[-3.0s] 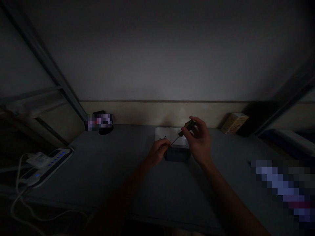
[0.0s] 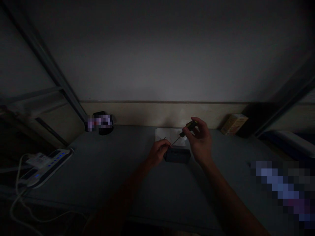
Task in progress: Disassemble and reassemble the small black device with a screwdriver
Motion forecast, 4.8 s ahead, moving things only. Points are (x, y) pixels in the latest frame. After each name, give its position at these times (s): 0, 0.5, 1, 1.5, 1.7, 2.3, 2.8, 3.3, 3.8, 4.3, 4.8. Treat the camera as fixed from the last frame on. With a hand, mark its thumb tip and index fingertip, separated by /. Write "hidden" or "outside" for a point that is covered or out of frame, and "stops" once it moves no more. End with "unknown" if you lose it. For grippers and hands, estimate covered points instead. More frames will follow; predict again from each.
black and yellow screwdriver: (184, 132) (185, 131) (187, 130) (188, 131) (189, 131) (195, 131) (202, 134) (201, 157) (192, 150) (194, 153) (206, 151)
dark gray device cover: (177, 155) (177, 155) (177, 155) (177, 155) (177, 155) (177, 155) (177, 155) (177, 155) (179, 159) (180, 158) (194, 156)
tiny black screw: hidden (171, 144) (168, 142) (159, 139) (159, 139) (160, 138) stops
left hand: (169, 146)/(171, 150) (171, 145)/(172, 148) (169, 142)/(169, 144) (160, 139)/(161, 138) (159, 138)/(160, 139) (160, 137)/(161, 137) (161, 135)/(162, 135) (169, 156)/(171, 147) (170, 154)/(172, 150) (175, 170)/(176, 151) (165, 165)/(173, 151)
right hand: (184, 128)/(191, 119) (186, 128)/(193, 119) (189, 126)/(198, 119) (190, 126)/(199, 119) (190, 126)/(198, 119) (196, 126)/(204, 120) (206, 127)/(212, 123) (190, 140)/(191, 147) (180, 149)/(182, 152) (183, 155)/(182, 152) (198, 153)/(194, 148)

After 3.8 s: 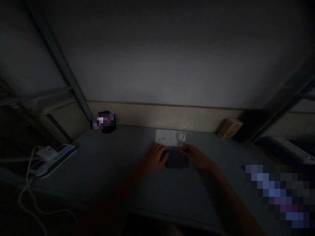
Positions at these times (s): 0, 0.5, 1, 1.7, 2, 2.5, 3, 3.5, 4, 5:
black and yellow screwdriver: (188, 151) (190, 153) (202, 152) (198, 140) (185, 145) stops
dark gray device cover: (177, 159) (178, 157) (190, 157) (205, 159) stops
left hand: (168, 154)/(170, 150) (173, 168)/(174, 150) (163, 163)/(172, 150) (170, 166)/(174, 153) (171, 167)/(175, 155) stops
right hand: (178, 149)/(179, 152) (180, 155)/(179, 152) (194, 153)/(191, 149) (198, 135)/(207, 133) (182, 141)/(192, 138) stops

